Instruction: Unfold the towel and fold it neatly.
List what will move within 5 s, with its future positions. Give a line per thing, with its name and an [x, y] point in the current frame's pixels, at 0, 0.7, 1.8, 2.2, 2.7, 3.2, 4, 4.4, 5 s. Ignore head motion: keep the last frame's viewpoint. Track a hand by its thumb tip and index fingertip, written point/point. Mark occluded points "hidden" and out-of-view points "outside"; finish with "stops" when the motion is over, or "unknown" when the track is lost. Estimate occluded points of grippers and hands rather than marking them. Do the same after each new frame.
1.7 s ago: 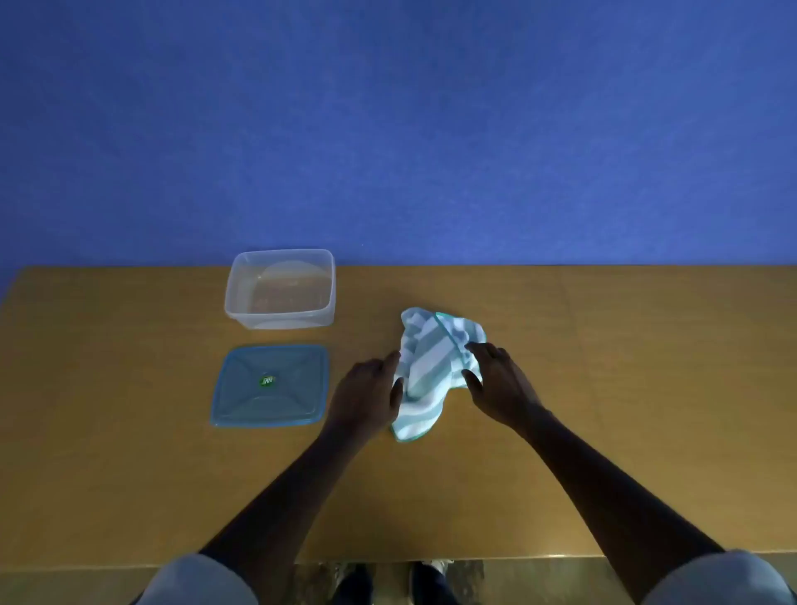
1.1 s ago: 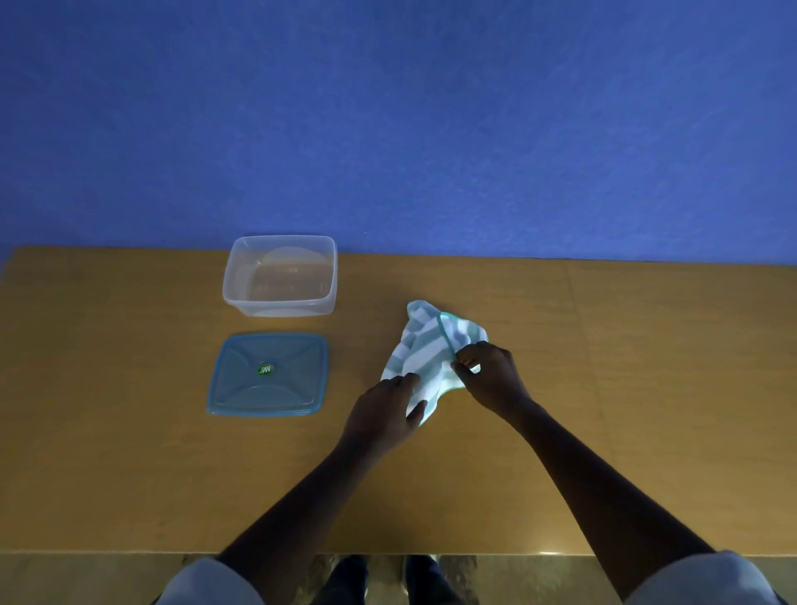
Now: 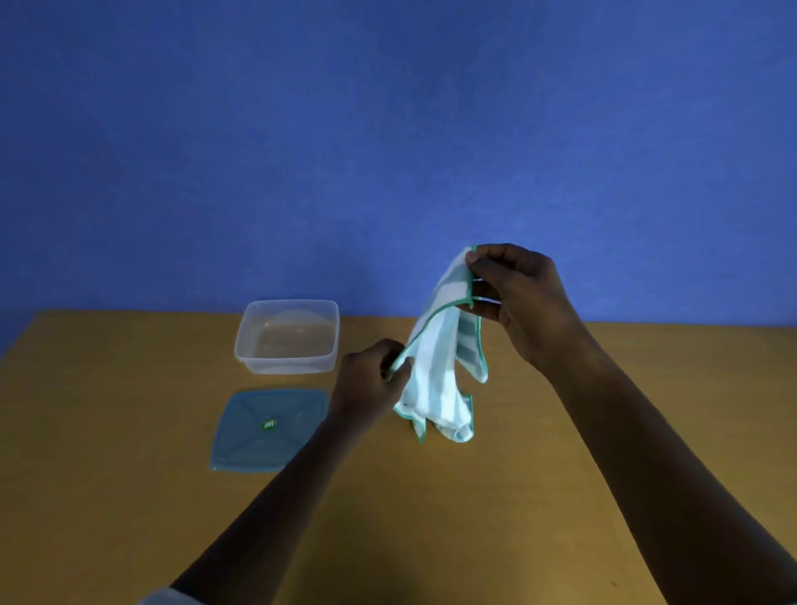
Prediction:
green and white striped towel: [440, 352] [437, 363] [416, 418] [413, 417] [413, 413] [415, 387] [460, 273] [452, 270] [460, 236]
left hand: [408, 360]/[404, 356] [460, 246]/[465, 246] [398, 418]/[385, 399] [405, 429]/[378, 389] [382, 411]/[381, 415] [360, 366]/[359, 363] [361, 168]/[356, 166] [372, 168]/[370, 158] [369, 176]/[363, 169]
right hand: [468, 259]/[466, 262] [480, 253]/[472, 258] [437, 405]/[443, 394] [434, 413]/[447, 395] [453, 395]/[448, 391] [484, 326]/[480, 316] [601, 176]/[596, 169] [576, 173]/[599, 178] [604, 179]/[618, 179]

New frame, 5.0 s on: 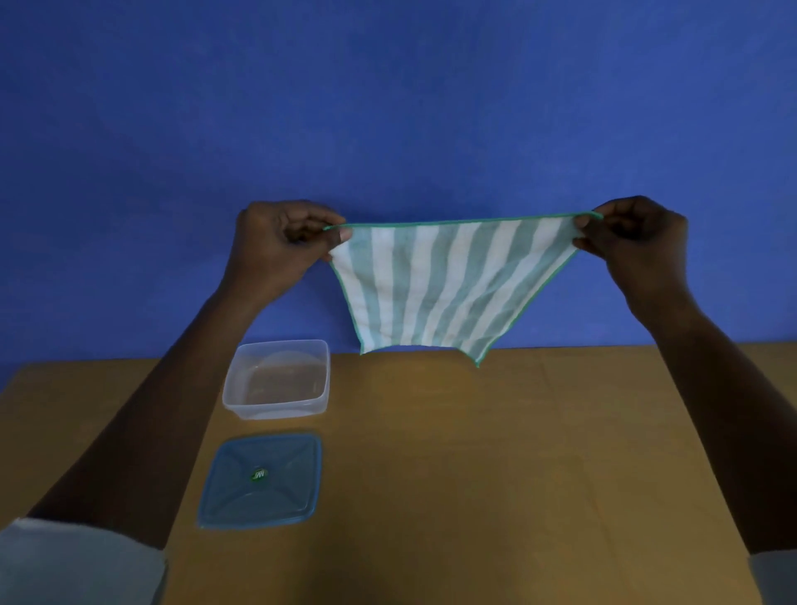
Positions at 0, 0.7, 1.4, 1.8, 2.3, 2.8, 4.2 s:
green and white striped towel: [442, 282] [438, 447] [441, 458] [437, 446] [436, 446] [434, 447] [433, 440]
left hand: [347, 229]/[342, 221] [362, 451]/[357, 442] [355, 431]/[350, 429] [357, 406]/[364, 394] [364, 407]/[363, 388] [365, 416]/[351, 388] [370, 463]/[355, 462]
right hand: [580, 220]/[593, 220] [568, 405]/[568, 402] [520, 398]/[535, 401] [499, 399]/[496, 388] [489, 399]/[486, 384] [485, 415]/[477, 389] [472, 434]/[455, 398]

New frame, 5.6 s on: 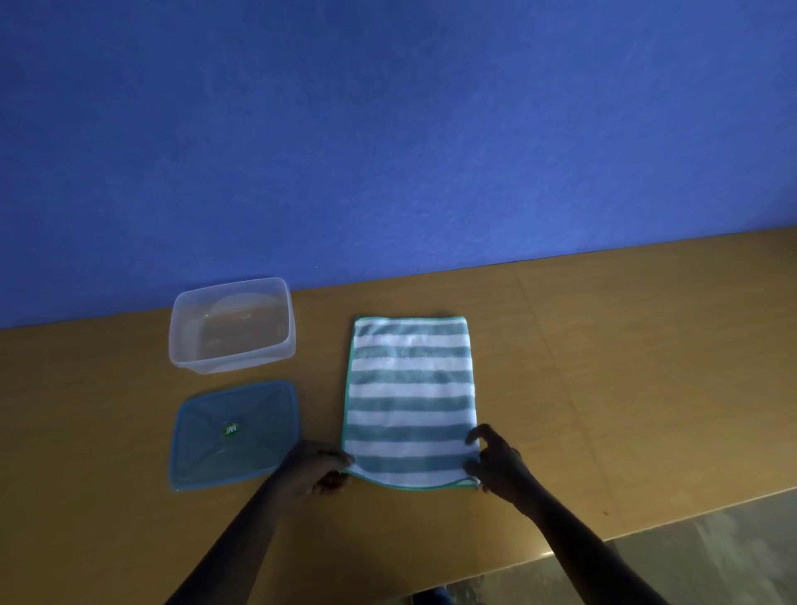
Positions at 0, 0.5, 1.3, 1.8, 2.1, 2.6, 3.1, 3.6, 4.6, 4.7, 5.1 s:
green and white striped towel: [411, 402] [411, 369] [414, 354] [413, 351] [412, 352] [407, 355] [399, 382] [402, 382] [404, 385] [403, 386] [391, 341]
left hand: [354, 463]/[353, 464] [353, 378]/[350, 373] [363, 317]/[360, 329] [362, 323]/[357, 343] [363, 325]/[355, 342] [365, 378]/[355, 382] [363, 371]/[349, 365] [379, 386]/[371, 399] [384, 374]/[380, 376] [382, 372]/[378, 370] [366, 331]/[361, 327]
right hand: [465, 462]/[468, 444] [471, 389]/[465, 381] [465, 329]/[465, 332] [469, 325]/[469, 332] [467, 323]/[473, 331] [443, 341]/[434, 328] [432, 390]/[438, 387] [422, 370]/[444, 371] [422, 361]/[439, 356] [422, 364]/[440, 355] [424, 325]/[434, 313]

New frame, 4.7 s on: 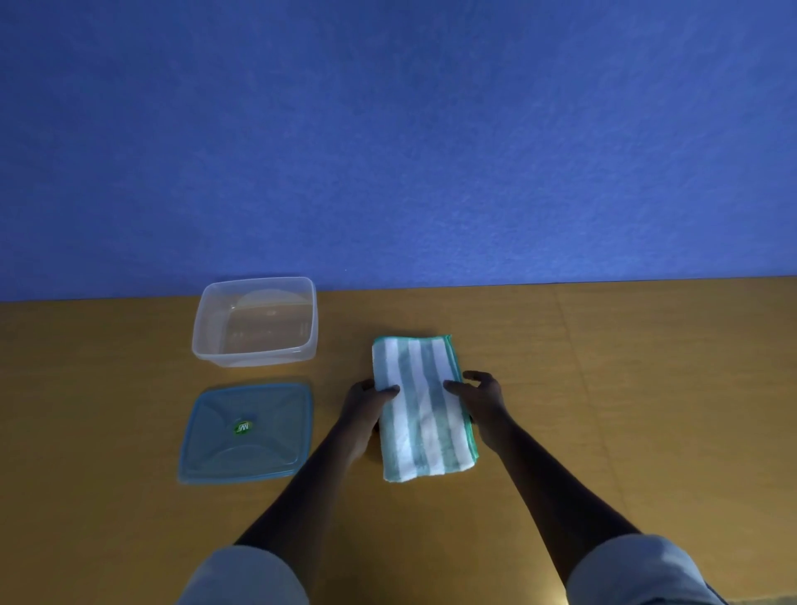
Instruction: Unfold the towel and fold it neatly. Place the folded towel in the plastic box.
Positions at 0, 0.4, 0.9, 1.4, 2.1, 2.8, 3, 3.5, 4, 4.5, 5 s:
green and white striped towel: [422, 407] [414, 359] [409, 361] [411, 413] [411, 404] [402, 388] [394, 362] [319, 335] [262, 306] [247, 313] [264, 326]
left hand: [401, 390]/[397, 386] [389, 346]/[384, 340] [381, 393]/[372, 371] [383, 415]/[378, 426] [374, 388]/[367, 395] [371, 364]/[371, 380] [359, 341]/[355, 336] [278, 301]/[286, 303] [213, 297]/[219, 299] [216, 314]/[225, 302] [237, 338]/[227, 302]
right hand: [445, 385]/[464, 377] [451, 346]/[463, 333] [452, 379]/[461, 356] [438, 413]/[450, 406] [447, 392]/[456, 394] [437, 366]/[436, 377] [429, 333]/[428, 343] [346, 301]/[350, 305] [294, 291]/[314, 272] [271, 320]/[262, 296] [270, 334]/[287, 291]

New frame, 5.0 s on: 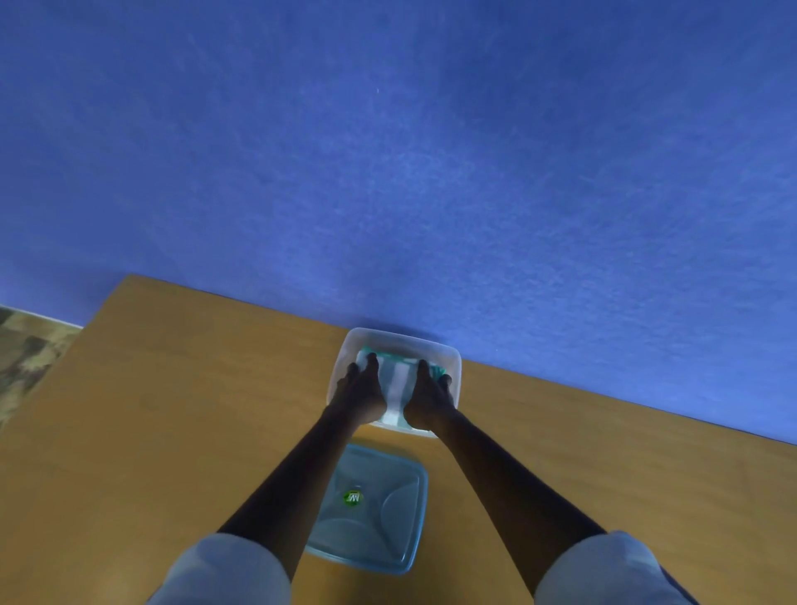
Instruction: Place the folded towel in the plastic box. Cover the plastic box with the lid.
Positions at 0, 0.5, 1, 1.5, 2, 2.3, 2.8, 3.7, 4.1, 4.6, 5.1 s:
blue plastic lid: [357, 504] [357, 504] [357, 504] [357, 504] [357, 504] [357, 505] [360, 508] [397, 384] stops
left hand: [370, 397]/[365, 350] [381, 391]/[371, 352] [375, 367]/[370, 354] [339, 400]/[327, 420] [299, 476]/[292, 476] [304, 488]/[291, 490] [295, 484]/[294, 494] [332, 367]/[338, 367] [333, 357]/[340, 359] [332, 354]/[336, 367] [339, 363]/[339, 377]
right hand: [405, 403]/[428, 356] [408, 399]/[418, 375] [424, 396]/[424, 370] [454, 419]/[445, 413] [450, 493]/[446, 500] [428, 530]/[416, 533] [429, 531]/[429, 524] [462, 398]/[464, 403] [462, 390]/[464, 408] [454, 382]/[452, 392] [452, 388]/[445, 412]

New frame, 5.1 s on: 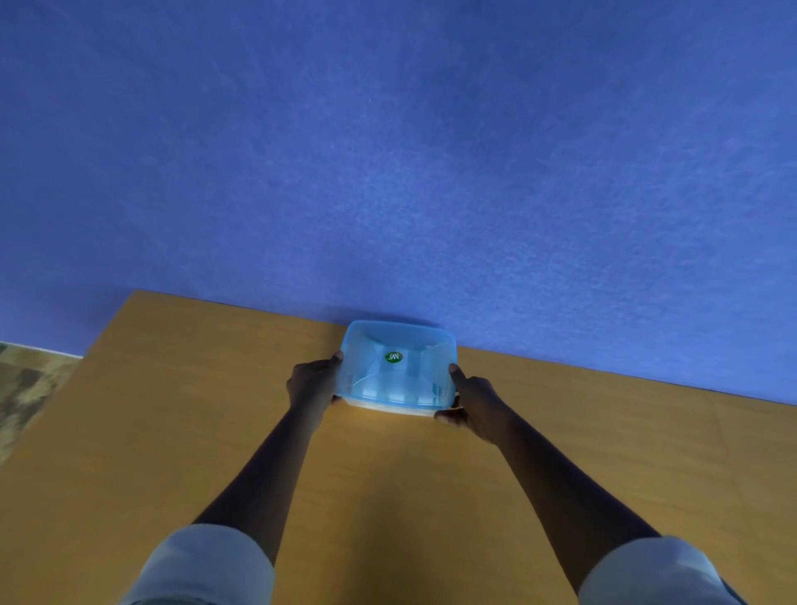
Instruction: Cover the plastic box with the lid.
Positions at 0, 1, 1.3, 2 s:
left hand: [343, 352]/[344, 366] [336, 357]/[342, 380] [338, 358]/[344, 381] [343, 371]/[348, 330]
right hand: [449, 367]/[444, 390] [455, 369]/[449, 392] [450, 377]/[437, 387] [443, 381]/[464, 337]

